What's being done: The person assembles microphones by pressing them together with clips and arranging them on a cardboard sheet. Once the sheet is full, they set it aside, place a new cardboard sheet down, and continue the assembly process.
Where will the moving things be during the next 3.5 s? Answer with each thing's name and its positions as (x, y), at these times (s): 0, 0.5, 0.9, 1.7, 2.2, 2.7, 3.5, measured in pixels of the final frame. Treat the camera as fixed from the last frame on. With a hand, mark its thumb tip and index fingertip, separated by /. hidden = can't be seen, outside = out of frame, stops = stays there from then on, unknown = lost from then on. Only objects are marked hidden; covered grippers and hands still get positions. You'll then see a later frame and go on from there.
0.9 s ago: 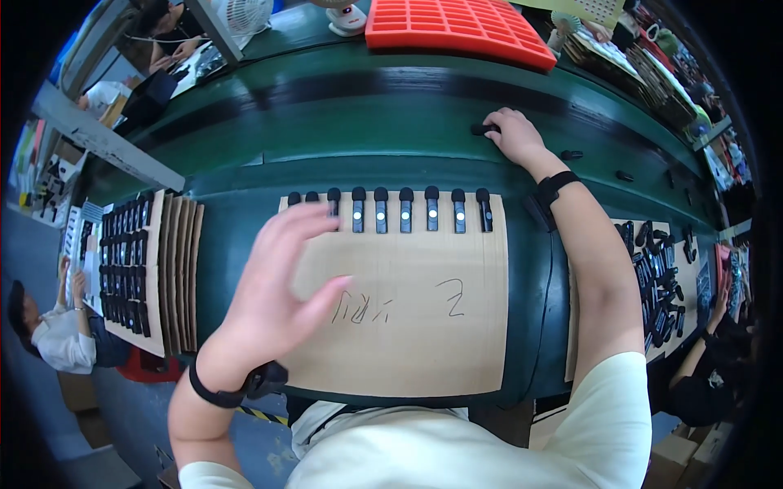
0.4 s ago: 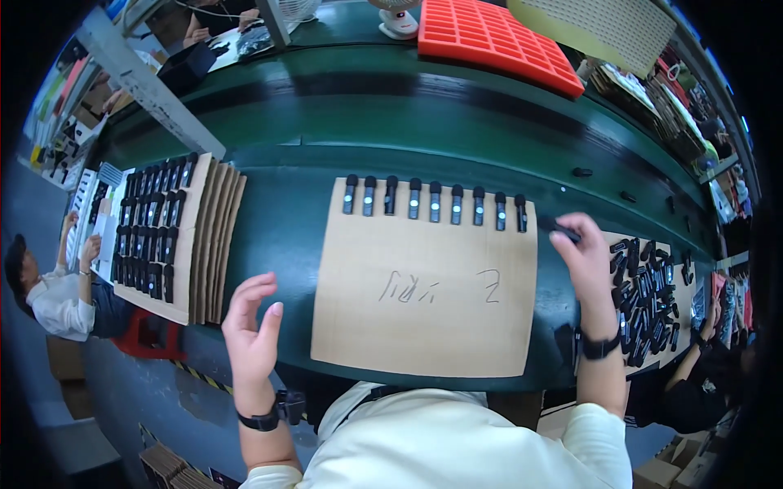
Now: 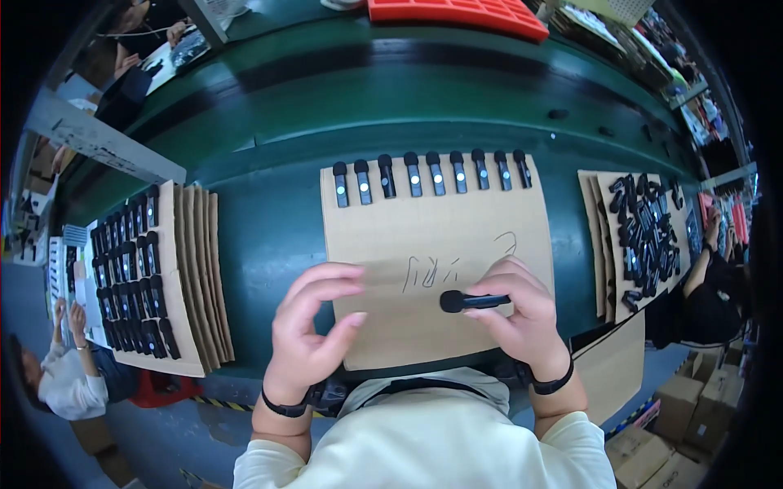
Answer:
small black microphone: (475, 301) (420, 330) (433, 355) (444, 364) (430, 352) (342, 242) (348, 230)
left hand: (358, 313)/(353, 284) (405, 343)/(406, 315) (418, 363)/(423, 342) (431, 365)/(440, 348) (416, 360)/(428, 345) (334, 256)/(340, 240) (345, 257)/(346, 230)
right hand: (465, 308)/(473, 286) (416, 337)/(424, 314) (431, 357)/(437, 341) (447, 371)/(455, 358) (439, 371)/(432, 353) (453, 326)/(450, 308) (449, 325)/(448, 308)

